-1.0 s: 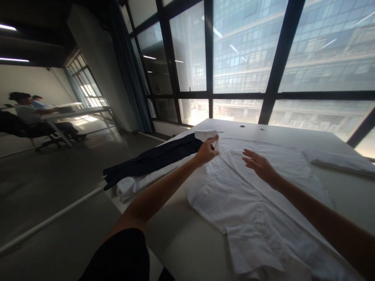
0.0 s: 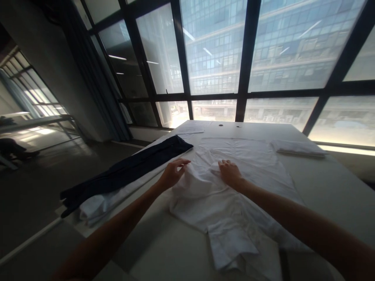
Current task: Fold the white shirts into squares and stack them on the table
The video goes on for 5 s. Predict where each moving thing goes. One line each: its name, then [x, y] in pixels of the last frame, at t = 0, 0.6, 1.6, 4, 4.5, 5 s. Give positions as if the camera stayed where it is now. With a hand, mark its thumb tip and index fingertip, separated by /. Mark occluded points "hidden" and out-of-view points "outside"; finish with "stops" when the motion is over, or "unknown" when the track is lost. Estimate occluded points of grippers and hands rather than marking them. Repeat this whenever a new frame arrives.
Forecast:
left hand: [188, 166]/[192, 163] [183, 166]/[184, 160] [191, 175]/[194, 172] [200, 184]/[204, 176] [199, 186]/[200, 175] [203, 189]/[207, 177]
right hand: [222, 171]/[219, 166] [245, 127]/[242, 130] unknown

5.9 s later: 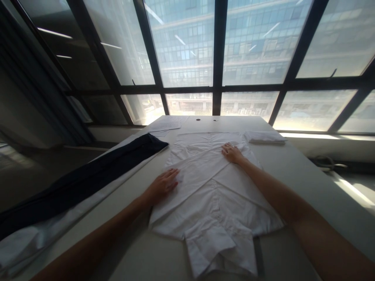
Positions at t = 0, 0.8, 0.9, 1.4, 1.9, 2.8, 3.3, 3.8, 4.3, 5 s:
left hand: [177, 182]/[180, 171] [167, 167]/[169, 164] [166, 166]/[168, 163] [164, 168]/[166, 166] [178, 181]/[179, 170] [155, 229]/[164, 216] [149, 230]/[144, 239] [180, 191]/[184, 179] [186, 176]/[187, 165] [173, 167]/[172, 160]
right hand: [222, 150]/[222, 146] [222, 150]/[221, 147] [223, 149]/[222, 146] [221, 152]/[222, 147] [222, 152]/[223, 146] [223, 151]/[223, 147] [224, 152]/[223, 147] [223, 153]/[221, 148] [196, 165]/[193, 158] [225, 152]/[224, 146]

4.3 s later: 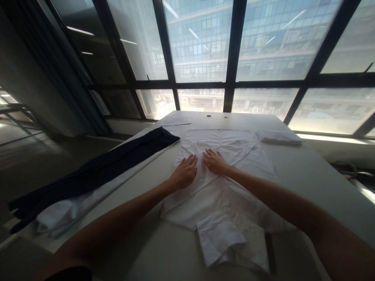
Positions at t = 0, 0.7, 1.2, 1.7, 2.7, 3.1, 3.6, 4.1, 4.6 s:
white long-sleeved shirt: [223, 173] [222, 173] [222, 173] [222, 172] [220, 174] [221, 160] [223, 153] stops
left hand: [196, 170]/[197, 160] [183, 161]/[182, 154] [180, 159]/[177, 162] [181, 158]/[182, 158] [190, 185]/[194, 173] [194, 170]/[197, 162] [198, 163]/[203, 158] [181, 164]/[184, 163] [178, 177]/[177, 177]
right hand: [206, 160]/[203, 153] [235, 150]/[235, 144] [236, 150]/[236, 143] [236, 150]/[236, 143] [251, 179]/[251, 168] [247, 166]/[248, 157] [246, 157]/[246, 151] stops

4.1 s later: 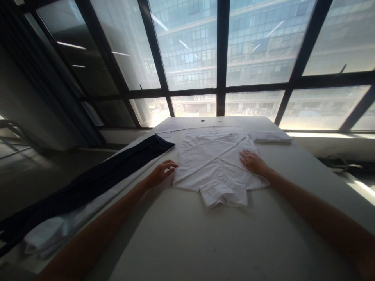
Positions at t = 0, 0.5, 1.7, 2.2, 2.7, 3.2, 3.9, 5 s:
left hand: [176, 170]/[179, 169] [174, 184]/[173, 184] [187, 175]/[192, 167] [188, 180]/[193, 171] [187, 181]/[193, 172] [191, 158]/[193, 153] [188, 159]/[188, 153] [189, 159]/[191, 154]
right hand: [242, 159]/[240, 153] [242, 159]/[241, 153] [242, 159]/[240, 154] [196, 163]/[194, 155] [222, 148]/[222, 143] [197, 153]/[195, 147] [222, 143]/[224, 140] [220, 143]/[220, 139]

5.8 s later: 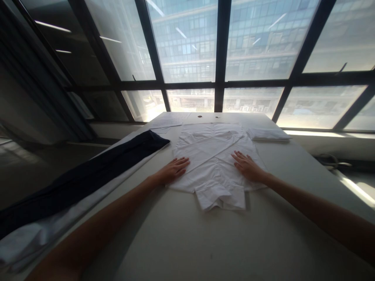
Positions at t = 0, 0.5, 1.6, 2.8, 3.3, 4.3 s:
left hand: [186, 170]/[191, 163] [183, 172]/[188, 164] [187, 175]/[191, 166] [189, 171]/[193, 166] [207, 192]/[214, 187] [206, 177]/[202, 171]
right hand: [234, 164]/[230, 155] [246, 170]/[240, 162] [248, 170]/[242, 163] [249, 172]/[242, 165] [248, 193]/[237, 185] [240, 175]/[239, 171]

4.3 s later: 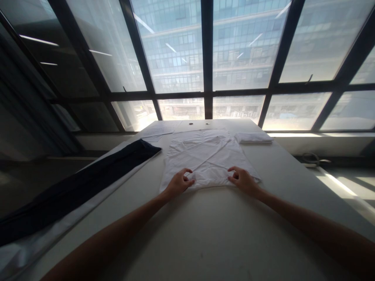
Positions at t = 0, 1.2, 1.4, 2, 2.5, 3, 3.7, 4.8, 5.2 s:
white long-sleeved shirt: [206, 158] [206, 159] [205, 159] [206, 159] [206, 159] [205, 160] [206, 161] [219, 174] [215, 172]
left hand: [196, 181]/[193, 176] [206, 190]/[204, 175] [198, 191]/[196, 176] [199, 204]/[205, 184] [192, 204]/[199, 193] [176, 184]/[180, 173] [171, 186]/[176, 181] [192, 176]/[196, 171] [175, 164]/[175, 161]
right hand: [228, 177]/[228, 173] [217, 185]/[216, 172] [223, 185]/[222, 172] [221, 197]/[214, 181] [230, 187]/[225, 188] [226, 192]/[214, 184] [229, 188]/[226, 192] [254, 183]/[254, 178] [249, 188]/[249, 174]

